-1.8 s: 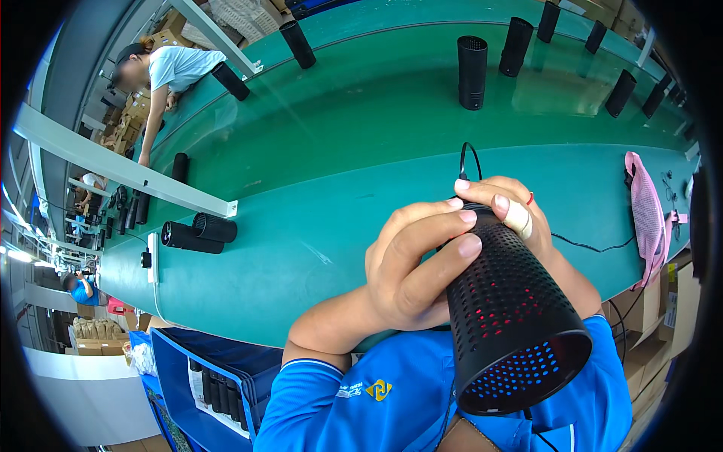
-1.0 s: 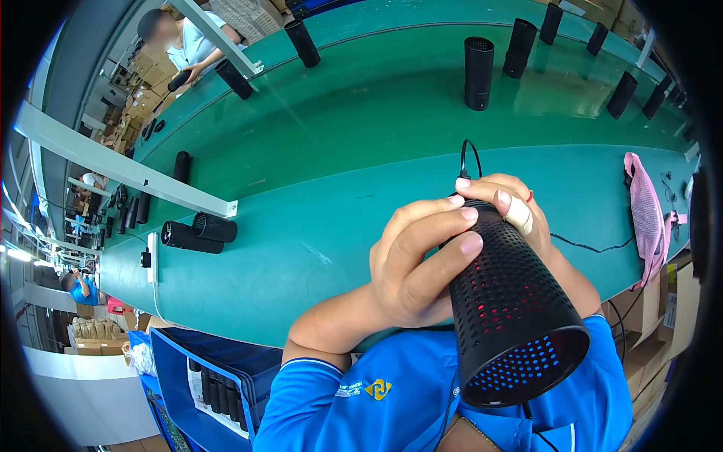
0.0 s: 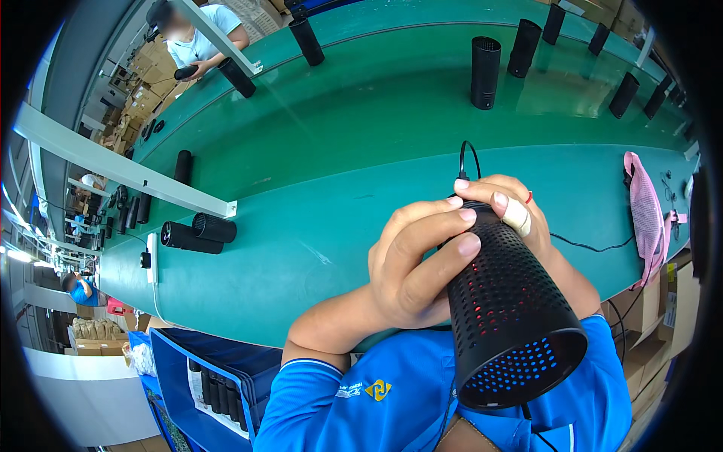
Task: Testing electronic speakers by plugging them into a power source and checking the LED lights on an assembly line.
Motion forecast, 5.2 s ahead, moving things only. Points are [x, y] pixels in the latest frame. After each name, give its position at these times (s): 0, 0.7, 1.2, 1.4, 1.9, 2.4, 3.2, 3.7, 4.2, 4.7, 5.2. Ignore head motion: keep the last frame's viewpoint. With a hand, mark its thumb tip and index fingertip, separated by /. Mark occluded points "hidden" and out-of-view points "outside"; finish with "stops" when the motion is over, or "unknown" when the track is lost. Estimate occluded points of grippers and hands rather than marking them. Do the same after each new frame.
black perforated cylindrical speaker: hidden [510, 301] [466, 291] [424, 315] [525, 315] [529, 308] [523, 305] [525, 307] [445, 302] [465, 319] [354, 214]
black test cable with plugs: hidden [460, 166] [433, 163] [437, 169] [494, 194] [493, 190] [482, 188] [487, 191] [426, 202] [445, 236] [467, 233]

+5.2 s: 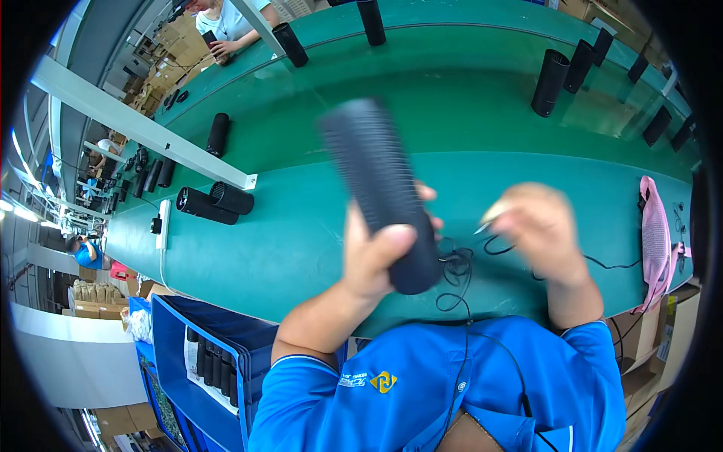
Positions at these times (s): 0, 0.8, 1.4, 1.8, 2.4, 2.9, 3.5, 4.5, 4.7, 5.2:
black perforated cylindrical speaker: [381, 194] [385, 69] [415, 81] stops
black perforated cylindrical speaker: [218, 134] [218, 134] [218, 134] [218, 134] [218, 134] [218, 134] [218, 134] [235, 121] [250, 87] [138, 213]
black test cable with plugs: [488, 226] [576, 192] [416, 326] [339, 365] [355, 375] [356, 365] [496, 243] hidden hidden [485, 370]
left hand: [401, 231]/[391, 169] [406, 80]/[377, 62] [536, 199]/[536, 182] [550, 259]/[548, 271] [552, 257]/[550, 269] [545, 252]/[541, 268] [282, 114]/[267, 110] [245, 128]/[238, 136] [245, 111]/[253, 112] [314, 102]/[348, 70]
right hand: [506, 225]/[502, 210] [603, 169]/[582, 180] [398, 324]/[378, 326] [344, 356]/[320, 351] [351, 355]/[326, 349] [350, 336]/[328, 332] [558, 224]/[563, 180] unknown

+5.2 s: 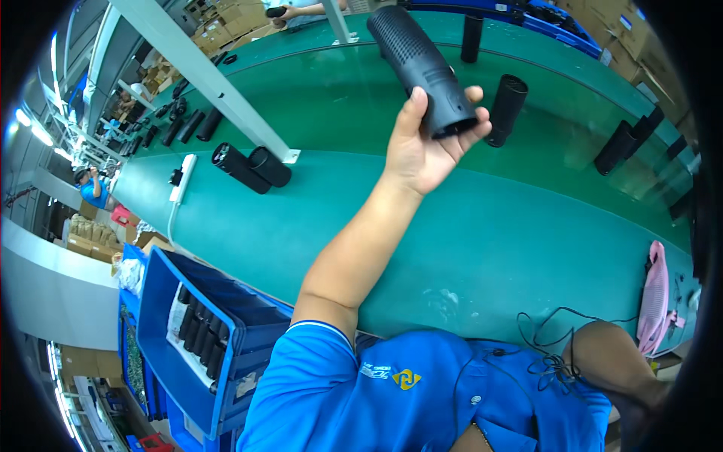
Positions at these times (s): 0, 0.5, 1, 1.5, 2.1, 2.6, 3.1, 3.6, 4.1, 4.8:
black perforated cylindrical speaker: [423, 73] [599, 141] [559, 145] [560, 154] [569, 184] [555, 146] [585, 157] [581, 157] [564, 151] [568, 153]
black test cable with plugs: [559, 367] [570, 230] [562, 237] [554, 238] [567, 265] [545, 239] [557, 232] [551, 239] [539, 244] [562, 246]
left hand: [421, 90]/[451, 72] [523, 201]/[527, 136] [534, 231]/[532, 157] [533, 248]/[529, 161] [527, 260]/[545, 188] [536, 236]/[535, 171] [525, 208]/[512, 164] [529, 206]/[528, 180] [524, 218]/[521, 177] [527, 211]/[536, 172]
right hand: [640, 303]/[653, 266] [584, 215]/[566, 221] [559, 244]/[562, 242] [552, 246]/[561, 243] [551, 255]/[559, 248] [554, 251]/[557, 235] [561, 250]/[564, 203] [550, 253]/[551, 213] [530, 257]/[539, 254] [552, 259]/[556, 254]

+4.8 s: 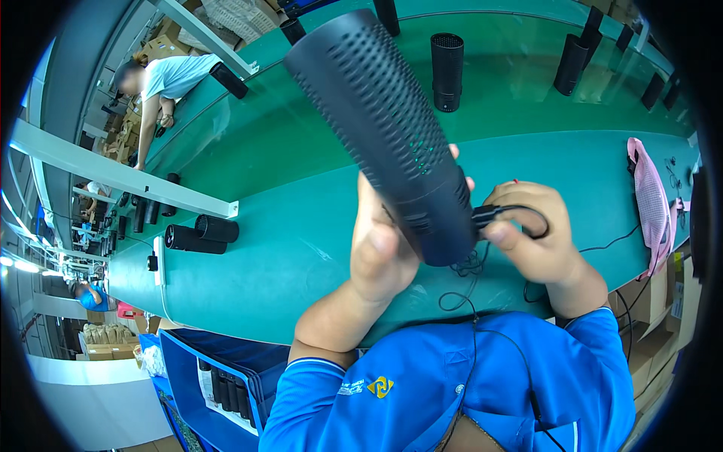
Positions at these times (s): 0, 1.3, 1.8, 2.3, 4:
black perforated cylindrical speaker: [386, 136] [517, 293] [517, 296] [516, 297] [511, 294]
black test cable with plugs: [490, 212] [470, 179] [469, 181] [467, 181] [463, 180]
left hand: [398, 211]/[420, 147] [485, 258]/[498, 208] unknown
right hand: [481, 232]/[487, 223] [467, 245]/[483, 201] [468, 244]/[474, 201] [467, 243]/[471, 202] [466, 240]/[465, 199]

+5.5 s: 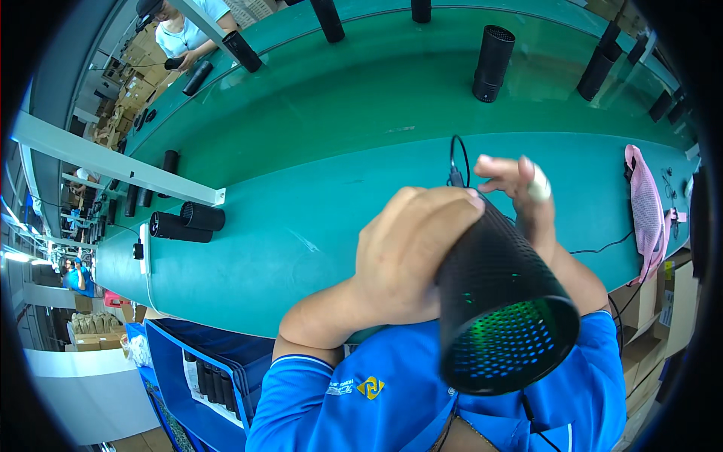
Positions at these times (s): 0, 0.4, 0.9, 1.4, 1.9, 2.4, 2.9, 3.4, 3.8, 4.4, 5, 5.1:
black perforated cylindrical speaker: [500, 297] [476, 325] [528, 319] [531, 314] [538, 309] [533, 311] [490, 254] [348, 164] [355, 173] [385, 156] [288, 87] [298, 86]
black test cable with plugs: [455, 173] [480, 193] [493, 187] [492, 188] [485, 188] [483, 190] [474, 196] [460, 206] [456, 230] [479, 215] [547, 178] [554, 186]
left hand: [477, 246]/[483, 211] [488, 263]/[492, 231] [500, 260]/[513, 236] [502, 259]/[515, 231] [502, 258]/[513, 228] [501, 262]/[517, 230] [501, 292]/[507, 195] [378, 203]/[379, 107] [358, 226]/[385, 107] [409, 209]/[404, 85] [311, 88]/[292, 77] [322, 86]/[297, 79]
right hand: [484, 235]/[499, 184] [489, 220]/[474, 227] [479, 216]/[465, 217] [479, 230]/[468, 215] [476, 234]/[465, 225] [475, 214]/[462, 229] [469, 269]/[458, 273] [481, 196]/[478, 181] [474, 216]/[473, 205] [471, 212]/[474, 199] [559, 118]/[541, 126] [551, 134]/[534, 140]

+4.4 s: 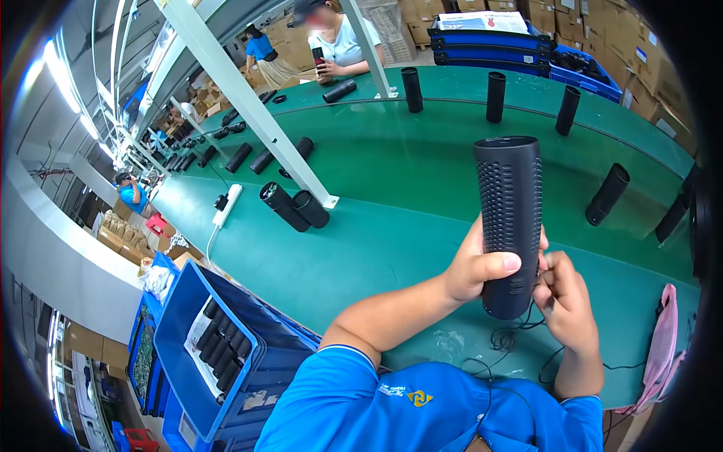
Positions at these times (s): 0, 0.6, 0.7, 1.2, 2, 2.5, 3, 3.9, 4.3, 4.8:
black perforated cylindrical speaker: [509, 226] [434, 147] [438, 148] [450, 151] [450, 151] [450, 151] [450, 151] [450, 151] [450, 151] hidden
black perforated cylindrical speaker: [299, 153] [299, 153] [299, 153] [299, 153] [306, 153] [324, 154] [369, 116] [506, 196] [520, 213] [510, 205]
black test cable with plugs: [538, 289] [588, 279] [591, 285] [563, 244] [532, 252] [530, 255] [537, 240] [525, 283] [532, 283] [521, 291]
left hand: [509, 262]/[526, 188] [448, 155]/[435, 138] [453, 156]/[435, 141] [373, 137]/[356, 133] [318, 158]/[297, 150] [326, 163]/[314, 157] [362, 132]/[370, 132] [452, 212]/[486, 187] [470, 220]/[501, 210] [473, 220]/[498, 212]
right hand: [535, 284]/[538, 279] [608, 239]/[595, 242] [600, 249]/[588, 250] [553, 234]/[547, 237] [525, 251]/[521, 254] [520, 252]/[521, 259] [539, 224]/[531, 242] [530, 285]/[531, 297] [530, 294]/[534, 302] [526, 295]/[528, 308]

